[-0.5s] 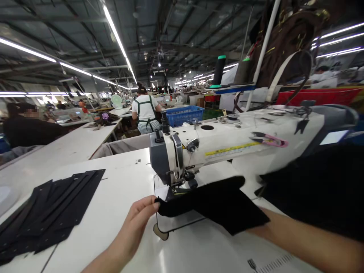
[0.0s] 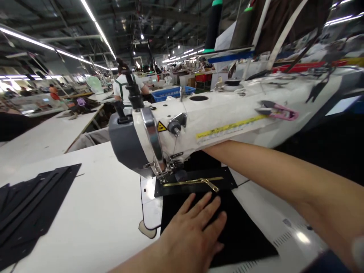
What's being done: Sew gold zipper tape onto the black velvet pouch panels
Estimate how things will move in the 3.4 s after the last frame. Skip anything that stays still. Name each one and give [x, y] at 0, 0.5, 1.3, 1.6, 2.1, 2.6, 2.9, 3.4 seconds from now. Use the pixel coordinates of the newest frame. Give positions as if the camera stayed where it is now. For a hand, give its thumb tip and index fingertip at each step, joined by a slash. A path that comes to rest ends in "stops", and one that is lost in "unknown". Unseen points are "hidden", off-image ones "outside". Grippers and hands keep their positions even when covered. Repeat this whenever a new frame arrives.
black velvet panel with gold zipper and trim: [208, 196] [204, 195] [200, 198] [199, 198] [197, 194] [196, 189] [195, 193] [194, 194]
left hand: [223, 247]/[229, 217] [172, 216]/[176, 206] [162, 199]/[167, 195] [162, 198]/[166, 192] [162, 193]/[166, 190] [159, 188]/[164, 189] [160, 190]/[163, 191] [155, 196]/[163, 190]

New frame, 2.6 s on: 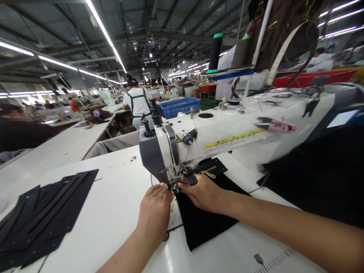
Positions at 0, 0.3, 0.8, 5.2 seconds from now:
left hand: [171, 193]/[174, 194] [172, 195]/[174, 196] [167, 200]/[174, 195] unknown
right hand: [184, 190]/[180, 193] [184, 191]/[180, 195] [183, 194]/[180, 183] unknown

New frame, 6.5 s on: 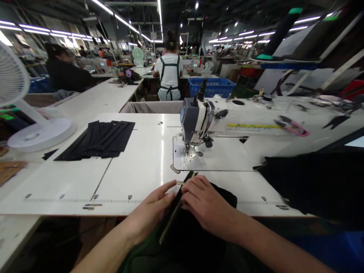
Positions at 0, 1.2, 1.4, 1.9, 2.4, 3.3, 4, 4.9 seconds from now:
black velvet panel with gold zipper: [193, 218] [199, 222] [194, 211] [197, 182] [205, 183] [213, 184] [214, 184] [210, 184]
left hand: [174, 195]/[177, 182] [179, 204]/[175, 172] [186, 187]/[185, 190] [164, 180]/[176, 168] [183, 183]/[185, 174] [200, 210]/[192, 164] [200, 211]/[193, 162] [129, 155]/[129, 143]
right hand: [185, 201]/[185, 205] [205, 199]/[205, 204] [213, 209]/[219, 209] [196, 232]/[197, 201] [219, 172]/[226, 177] [223, 179]/[229, 175] [203, 180]/[203, 161] [197, 181]/[194, 164]

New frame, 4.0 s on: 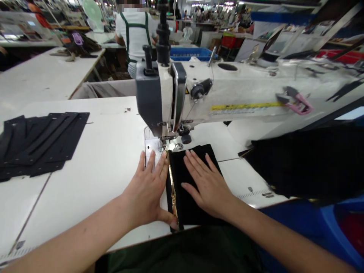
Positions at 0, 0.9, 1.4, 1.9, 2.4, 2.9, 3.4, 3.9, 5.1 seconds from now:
black velvet panel with gold zipper: [196, 186] [192, 187] [192, 187] [192, 187] [192, 187] [193, 188] [189, 186] [193, 181] [190, 187]
black slotted zipper trim strip: hidden [24, 153] [103, 173] [139, 209] [136, 191] [170, 194] [167, 191] [168, 180] [169, 191]
left hand: [180, 230]/[170, 162] [69, 173]/[65, 154] [126, 215]/[118, 179] [123, 246]/[143, 211] [119, 180]/[135, 166] [159, 178]/[170, 168] [157, 177]/[168, 169] [154, 176]/[168, 163] [159, 176]/[168, 166]
right hand: [183, 184]/[182, 159] [177, 186]/[171, 166] [175, 183]/[167, 165] [177, 175]/[169, 161] [175, 181]/[168, 163] [178, 182]/[167, 162] [170, 180]/[164, 161] [174, 178]/[169, 157] [179, 180]/[164, 161]

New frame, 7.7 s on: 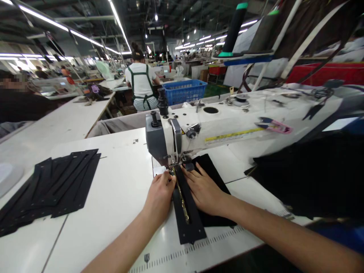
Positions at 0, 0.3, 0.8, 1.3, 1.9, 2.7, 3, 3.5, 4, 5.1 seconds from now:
black velvet panel with gold zipper: [202, 191] [205, 192] [207, 192] [205, 183] [201, 174] [196, 172] [197, 171] [197, 173] [197, 171] [196, 167]
black slotted zipper trim strip: [184, 199] [181, 198] [181, 196] [181, 188] [178, 178] [173, 177] [176, 177] [179, 176] [177, 177] [177, 172]
left hand: [171, 184]/[179, 180] [169, 189]/[177, 181] [172, 197]/[179, 189] [175, 186]/[178, 182] [170, 184]/[177, 179] [172, 189]/[174, 182] [167, 197]/[178, 185] [173, 193]/[180, 186] [168, 198]/[177, 183] [173, 182]/[178, 180]
right hand: [186, 187]/[175, 173] [190, 224]/[178, 206] [190, 232]/[179, 221] [188, 215]/[178, 207] [182, 197]/[178, 192] [179, 177]/[175, 179] [181, 175]/[180, 177] [181, 166]/[184, 169] [183, 179]/[180, 176] [182, 181]/[179, 184]

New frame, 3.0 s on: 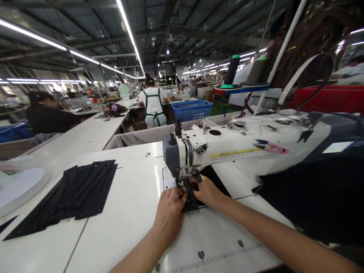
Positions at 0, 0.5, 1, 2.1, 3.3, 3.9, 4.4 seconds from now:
black velvet panel with gold zipper: [206, 185] [206, 187] [206, 185] [205, 181] [203, 177] stops
black slotted zipper trim strip: [186, 190] [189, 189] [187, 189] [187, 184] [185, 181] stops
left hand: [178, 208]/[189, 197] [184, 204]/[190, 199] [179, 209]/[187, 195] [184, 193]/[188, 192] [181, 192]/[186, 190] [179, 191]/[184, 189] [180, 190]/[182, 191]
right hand: [191, 188]/[190, 190] [190, 179]/[193, 183] [193, 192]/[190, 189] [192, 193]/[189, 197] [190, 190]/[187, 188] [188, 188]/[184, 187] [188, 188]/[184, 187]

